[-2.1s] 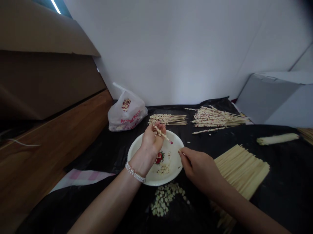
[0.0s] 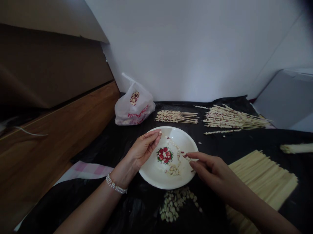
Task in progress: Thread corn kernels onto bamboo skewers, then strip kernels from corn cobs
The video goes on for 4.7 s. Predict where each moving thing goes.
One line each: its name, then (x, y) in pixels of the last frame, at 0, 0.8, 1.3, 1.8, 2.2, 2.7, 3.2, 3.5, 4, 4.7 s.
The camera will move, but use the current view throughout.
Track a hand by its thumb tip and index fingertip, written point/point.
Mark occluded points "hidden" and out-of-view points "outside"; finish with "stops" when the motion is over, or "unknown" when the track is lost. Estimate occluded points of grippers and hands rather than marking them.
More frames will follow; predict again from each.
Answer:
right hand: (190, 162)/(182, 158) (190, 163)/(182, 158) (188, 164)/(180, 160) (189, 164)/(181, 159) (189, 164)/(181, 159) (190, 166)/(180, 161) (189, 166)/(179, 159) (189, 165)/(178, 158) (189, 166)/(178, 157) (186, 166)/(175, 157)

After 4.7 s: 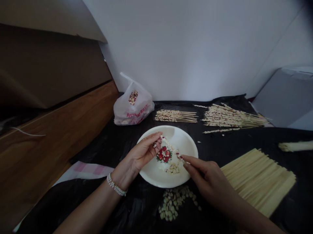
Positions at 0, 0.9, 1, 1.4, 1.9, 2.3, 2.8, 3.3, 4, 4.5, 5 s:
left hand: (160, 135)/(160, 134) (154, 135)/(159, 131) (153, 135)/(159, 132) (155, 137)/(158, 133) (156, 135)/(157, 130) (156, 135)/(157, 130) (156, 135)/(157, 131) (157, 133)/(157, 129) (154, 132)/(156, 130) (158, 134)/(159, 132) (157, 135)/(160, 133)
right hand: (185, 165)/(174, 157) (187, 162)/(176, 154) (187, 162)/(176, 154) (186, 164)/(176, 158) (185, 165)/(175, 157) (185, 166)/(175, 158) (185, 165)/(175, 159) (185, 166)/(174, 159) (185, 165)/(174, 161) (184, 166)/(173, 164) (184, 163)/(173, 158)

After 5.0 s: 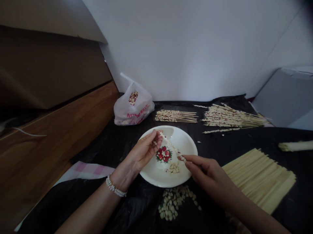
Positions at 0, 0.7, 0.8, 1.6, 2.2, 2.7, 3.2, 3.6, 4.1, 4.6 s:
handful of corn kernels: (155, 143) hidden hidden hidden (149, 141) (150, 142) hidden hidden hidden hidden
left hand: (157, 135)/(160, 133) (155, 135)/(157, 130) (155, 135)/(155, 129) (156, 136)/(155, 127) (152, 130)/(156, 129) (154, 132)/(157, 132) (156, 134)/(157, 131) (158, 135)/(159, 132) (159, 134)/(160, 134) (158, 141)/(160, 132)

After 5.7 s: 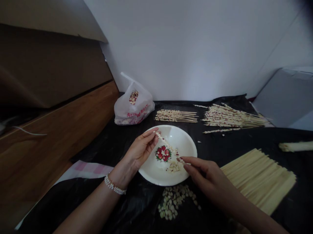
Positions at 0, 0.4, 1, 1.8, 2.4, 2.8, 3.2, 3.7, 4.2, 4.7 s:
left hand: (155, 135)/(157, 128) (156, 135)/(158, 130) (154, 133)/(157, 130) (155, 133)/(157, 130) (157, 134)/(157, 130) (156, 134)/(157, 132) (156, 133)/(158, 132) (157, 139)/(161, 131) (153, 132)/(158, 131) (150, 130)/(161, 129)
right hand: (184, 165)/(174, 159) (184, 166)/(173, 159) (184, 166)/(173, 161) (184, 166)/(172, 161) (184, 166)/(173, 161) (184, 166)/(173, 161) (184, 165)/(173, 159) (184, 165)/(174, 159) (185, 165)/(175, 159) (182, 170)/(171, 167)

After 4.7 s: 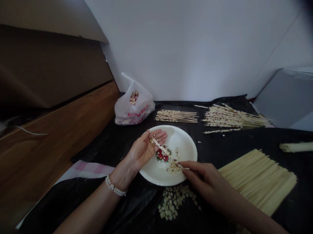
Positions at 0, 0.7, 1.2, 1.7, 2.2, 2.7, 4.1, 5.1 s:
bamboo skewer threaded with corn kernels: (171, 157) (171, 158) (171, 160) (171, 159) (172, 152) (172, 153) (204, 137) (183, 119)
left hand: (150, 130)/(161, 129) (151, 130)/(159, 128) (151, 129)/(161, 130) (154, 127)/(164, 128) (152, 130)/(156, 129) (154, 131)/(157, 131) (141, 121)/(143, 119) (142, 122)/(143, 121)
right hand: (183, 170)/(171, 167) (182, 172)/(172, 171) (182, 173)/(173, 174) (182, 171)/(171, 170) (183, 167)/(173, 161) (183, 167)/(172, 161) (203, 137)/(198, 132) unknown

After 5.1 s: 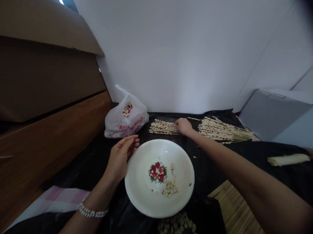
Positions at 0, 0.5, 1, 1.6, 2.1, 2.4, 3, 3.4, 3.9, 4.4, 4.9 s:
bamboo skewer threaded with corn kernels: (178, 133) (171, 127) hidden hidden hidden hidden hidden hidden hidden hidden hidden
bare bamboo skewer: hidden hidden hidden hidden (246, 170) (220, 170) hidden hidden hidden hidden hidden
white enamel bowl with red flower pattern: (159, 177) (159, 177) (159, 177) (159, 177) (159, 177) (159, 177) (159, 181) (158, 188) (158, 188) (157, 189) (157, 186)
left hand: (136, 138)/(137, 136) (139, 140)/(140, 138) (148, 144)/(150, 143) (152, 146)/(153, 144) (166, 160)/(169, 159) (164, 162)/(167, 160) (157, 168)/(159, 172) (159, 162)/(163, 160) (166, 169)/(172, 164) (174, 196)/(177, 202) (161, 185)/(158, 193)

